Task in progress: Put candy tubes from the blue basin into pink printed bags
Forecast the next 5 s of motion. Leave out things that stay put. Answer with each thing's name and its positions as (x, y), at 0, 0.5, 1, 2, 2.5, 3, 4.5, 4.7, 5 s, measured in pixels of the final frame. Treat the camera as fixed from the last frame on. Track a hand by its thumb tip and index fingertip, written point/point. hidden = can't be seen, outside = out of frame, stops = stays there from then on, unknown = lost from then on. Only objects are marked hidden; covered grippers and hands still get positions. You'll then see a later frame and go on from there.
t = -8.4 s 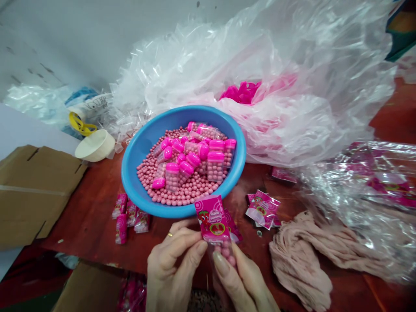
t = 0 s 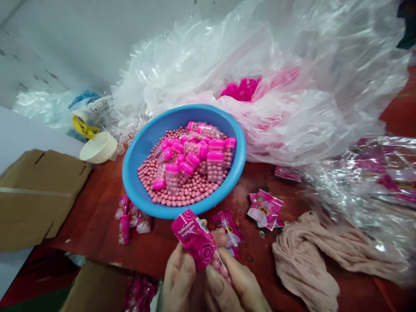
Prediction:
clear candy tube with pink cap: hidden (205, 284) (203, 263) (210, 264) (209, 258) (211, 253) (220, 242) (222, 247) (242, 234)
pink printed bag: (194, 237) (184, 249) (189, 229) (206, 223) (209, 225) (204, 215) (209, 212) (213, 212) (225, 210)
left hand: (188, 250)/(201, 235) (201, 259)/(207, 267) (191, 250)/(207, 243) (213, 241)/(220, 256) (215, 261)/(209, 240) (215, 239)/(220, 250) (211, 234)/(224, 240) unknown

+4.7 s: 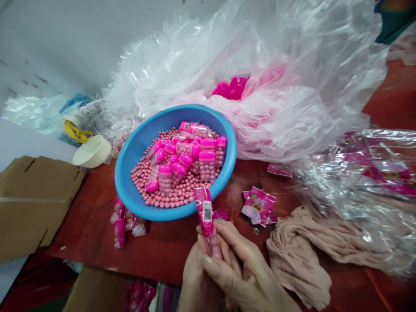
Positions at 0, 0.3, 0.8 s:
clear candy tube with pink cap: (213, 246) (233, 233) (225, 246)
pink printed bag: (205, 211) (216, 209) (216, 215)
right hand: (203, 256)/(203, 223) (221, 238)/(221, 227) (209, 251)/(211, 248)

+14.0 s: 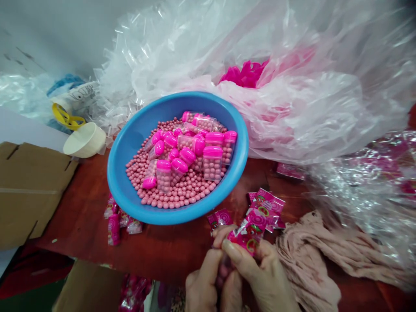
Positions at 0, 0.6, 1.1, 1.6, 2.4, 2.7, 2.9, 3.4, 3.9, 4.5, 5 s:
clear candy tube with pink cap: (227, 263) (235, 262) (236, 271) (221, 276) (221, 266) (219, 265) (221, 260) (238, 272) (288, 260) (264, 252) (265, 251)
pink printed bag: (248, 232) (240, 230) (225, 239) (208, 244) (206, 237) (200, 238) (202, 236) (211, 253) (232, 276) (244, 294) (251, 298)
right hand: (222, 237)/(218, 236) (213, 250)/(207, 243) (215, 263)/(217, 279) (203, 275)/(197, 253) (207, 271)/(208, 275) (207, 269)/(205, 273) (207, 262)/(199, 248) (222, 266)/(211, 264) (303, 249)/(268, 235) (265, 241)/(244, 222) (262, 240)/(247, 222)

